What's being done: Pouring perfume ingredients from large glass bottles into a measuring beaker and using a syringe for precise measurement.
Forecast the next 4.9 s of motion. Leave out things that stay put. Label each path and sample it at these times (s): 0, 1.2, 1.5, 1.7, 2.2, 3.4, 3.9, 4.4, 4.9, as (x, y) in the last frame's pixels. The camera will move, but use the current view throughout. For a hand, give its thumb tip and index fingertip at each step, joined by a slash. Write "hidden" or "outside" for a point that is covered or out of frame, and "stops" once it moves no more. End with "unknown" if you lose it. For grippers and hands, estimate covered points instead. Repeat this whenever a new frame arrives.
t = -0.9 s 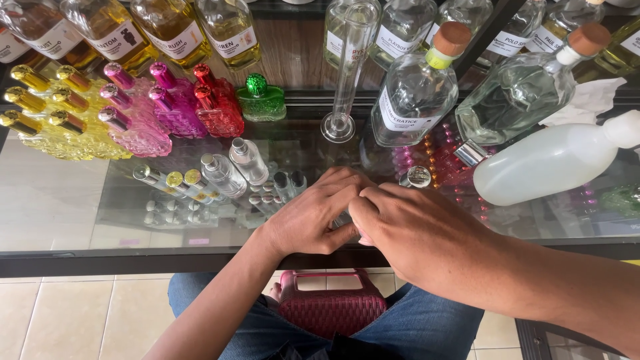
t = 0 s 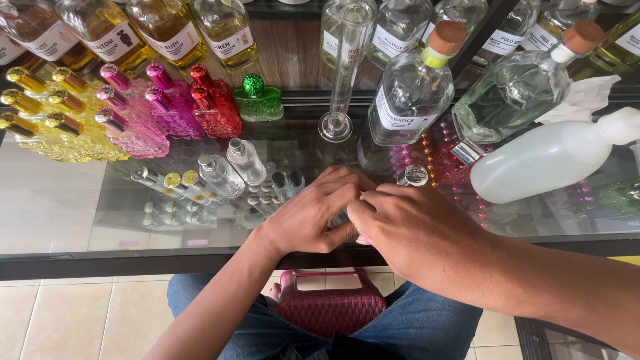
clear plastic syringe: hidden (357, 225) (358, 226) (358, 226) (359, 223) (374, 134) (381, 137) (384, 145) (386, 150)
small glass measuring beaker: (340, 218) (341, 216) (342, 216) (342, 215) (344, 214) (346, 182) (348, 186) (352, 190) (352, 193)
left hand: (366, 220)/(363, 212) (364, 217)/(362, 209) (366, 218)/(364, 210) (365, 217)/(365, 210) (364, 216)/(366, 208) (360, 212)/(348, 146) (363, 220)/(348, 149) (365, 221)/(356, 156) (364, 226)/(357, 158)
right hand: (365, 226)/(378, 232) (384, 209)/(385, 228) (383, 209)/(385, 227) (380, 210)/(384, 225) (383, 208)/(388, 227) (366, 150)/(359, 130) (374, 151)/(367, 138) (376, 163)/(367, 143) (378, 171)/(365, 149)

